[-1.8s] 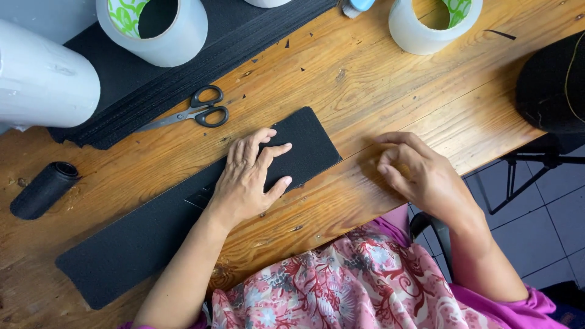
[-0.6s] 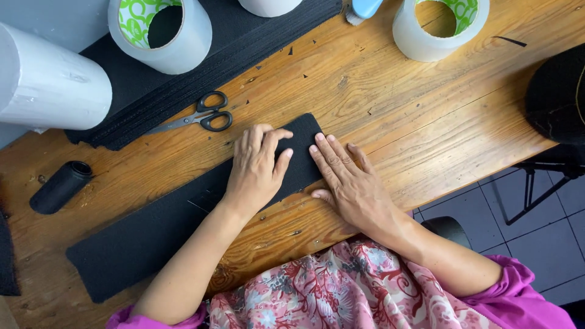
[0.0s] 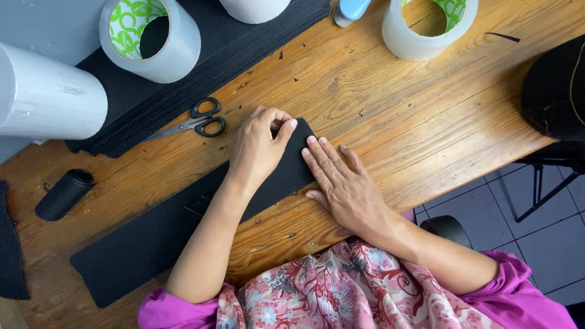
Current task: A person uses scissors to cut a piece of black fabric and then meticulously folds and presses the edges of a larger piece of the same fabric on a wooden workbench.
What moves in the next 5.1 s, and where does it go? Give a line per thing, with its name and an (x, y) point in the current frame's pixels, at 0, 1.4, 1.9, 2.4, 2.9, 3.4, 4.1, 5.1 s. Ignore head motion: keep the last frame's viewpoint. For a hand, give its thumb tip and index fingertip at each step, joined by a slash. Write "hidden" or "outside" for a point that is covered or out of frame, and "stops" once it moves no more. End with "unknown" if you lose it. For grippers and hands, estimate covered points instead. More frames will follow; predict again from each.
left hand: (291, 123)/(288, 123) (298, 126)/(299, 121) (299, 127)/(299, 118) (300, 128)/(298, 118) (298, 127)/(297, 119) (298, 126)/(298, 119) (299, 126)/(299, 118) (304, 129)/(301, 118)
right hand: (304, 197)/(304, 152) (305, 195)/(304, 151) (305, 195)/(304, 151) (304, 192)/(302, 151) (305, 192)/(304, 150) (305, 191)/(301, 150) (306, 189)/(301, 151) (309, 185)/(301, 152)

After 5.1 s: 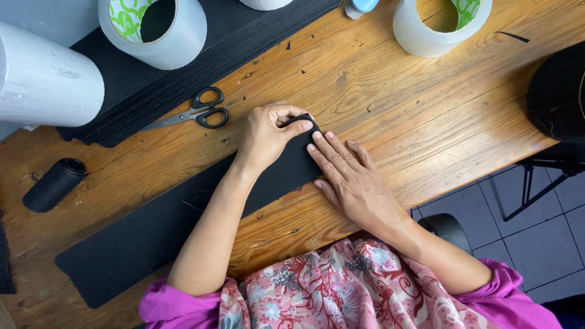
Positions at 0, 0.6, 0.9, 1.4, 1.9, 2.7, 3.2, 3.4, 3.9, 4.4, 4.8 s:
long layered black fabric strip with cut-out logo: (198, 207) (195, 208) (192, 207) (195, 208) (194, 207) (186, 222) (183, 206) stops
left hand: (311, 124)/(308, 113) (310, 121)/(310, 115) (309, 123)/(309, 117) (309, 124)/(309, 119) (304, 122)/(305, 116) (296, 124)/(297, 121) (300, 117)/(302, 114) (302, 117)/(302, 115) stops
right hand: (315, 181)/(308, 147) (328, 159)/(335, 141) (327, 161)/(337, 159) (327, 163)/(335, 160) (329, 168)/(339, 165) (327, 166)/(332, 165) (326, 162)/(336, 159) stops

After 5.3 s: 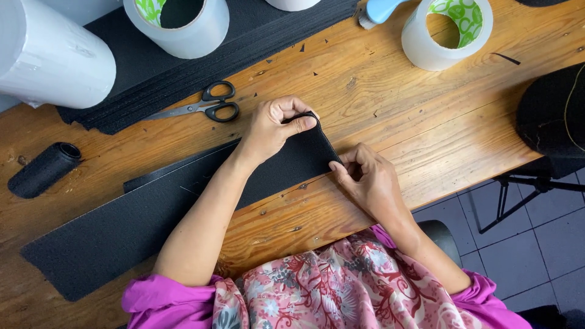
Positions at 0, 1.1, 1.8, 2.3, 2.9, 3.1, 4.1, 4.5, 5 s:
long layered black fabric strip with cut-out logo: (191, 196) (195, 190) (196, 188) (196, 186) (197, 186) (197, 185) (239, 185) (261, 179) (256, 161)
left hand: (316, 119)/(316, 116) (320, 119)/(318, 119) (319, 115)/(321, 115) (320, 118)/(321, 115) (322, 122)/(321, 118) (323, 124)/(322, 118) (218, 189)/(205, 162) (139, 245)/(136, 202) (113, 193)/(109, 199)
right hand: (333, 165)/(342, 164) (333, 169)/(344, 168) (337, 164)/(346, 165) (335, 166)/(341, 163) (335, 164)/(342, 160) (328, 150)/(337, 142) (365, 127)/(375, 135) (392, 111)/(399, 115) (388, 111)/(397, 117)

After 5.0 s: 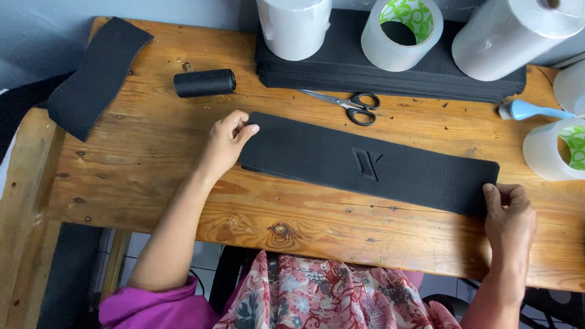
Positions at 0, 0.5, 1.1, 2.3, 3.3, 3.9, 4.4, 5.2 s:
long layered black fabric strip with cut-out logo: (368, 165) (368, 166) (371, 163) (365, 162) (369, 164) (366, 164) (370, 160) (358, 152)
left hand: (255, 127)/(246, 130) (252, 137)/(262, 127) (252, 141)/(241, 112) (249, 140)/(246, 119) (255, 143)/(252, 128) (250, 140)/(256, 127) (250, 142)/(242, 121) (240, 140)/(223, 115)
right hand: (490, 186)/(492, 196) (490, 187)/(492, 193) (493, 186)/(496, 193) (489, 187)/(492, 195) (494, 184)/(496, 191) (492, 185)/(494, 192) (506, 171)/(509, 178) (484, 159)/(486, 164)

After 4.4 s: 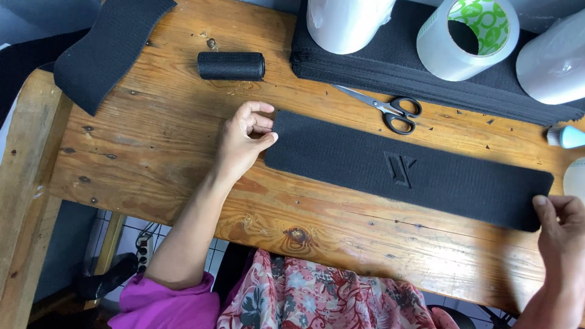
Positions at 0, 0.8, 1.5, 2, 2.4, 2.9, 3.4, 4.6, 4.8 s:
long layered black fabric strip with cut-out logo: (401, 170) (391, 161) (391, 158) (371, 155) (371, 155) (372, 156) (371, 157) (368, 159) (367, 161)
left hand: (277, 137)/(271, 113) (266, 134)/(251, 104) (267, 131)/(261, 102) (246, 123)/(248, 96) (247, 123)/(244, 95) (249, 123)/(242, 94) (249, 127)/(241, 95) (246, 127)/(239, 96) (245, 130)/(239, 98)
right hand: (542, 199)/(544, 206) (521, 183)/(522, 189) (522, 183)/(523, 187) (497, 182)/(501, 183) (497, 183)/(500, 188) (498, 183)/(499, 186) (495, 183)/(499, 187) (494, 185)/(495, 192) (495, 187)/(497, 195)

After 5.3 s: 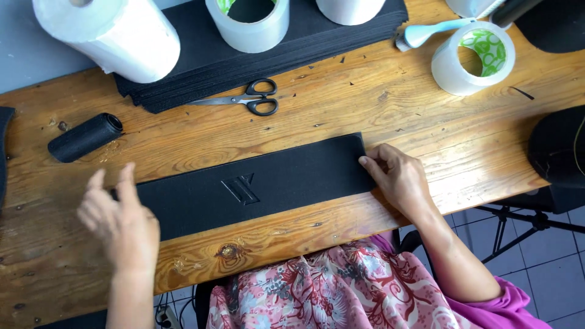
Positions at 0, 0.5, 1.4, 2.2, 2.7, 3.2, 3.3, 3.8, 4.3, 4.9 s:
long layered black fabric strip with cut-out logo: (241, 188) (231, 201) (235, 195) (233, 196) (234, 195) (236, 194) (235, 194) (235, 192) (237, 193) (240, 193)
left hand: (131, 213)/(128, 169) (349, 141)/(353, 123) (355, 135)/(358, 130) (353, 134)/(355, 132) (358, 141)/(355, 136) (355, 141)/(351, 138) (354, 141)/(350, 138) (364, 152)/(360, 139) (359, 148)/(362, 145) (358, 146)/(358, 144)
right hand: (364, 160)/(370, 162) (359, 161)/(365, 162) (358, 158)/(365, 159) (359, 158)/(365, 159) (361, 174)/(368, 171) (368, 182)/(372, 179) (368, 182)/(373, 177) (366, 182)/(370, 177) (368, 184)/(371, 177) (369, 190)/(372, 190)

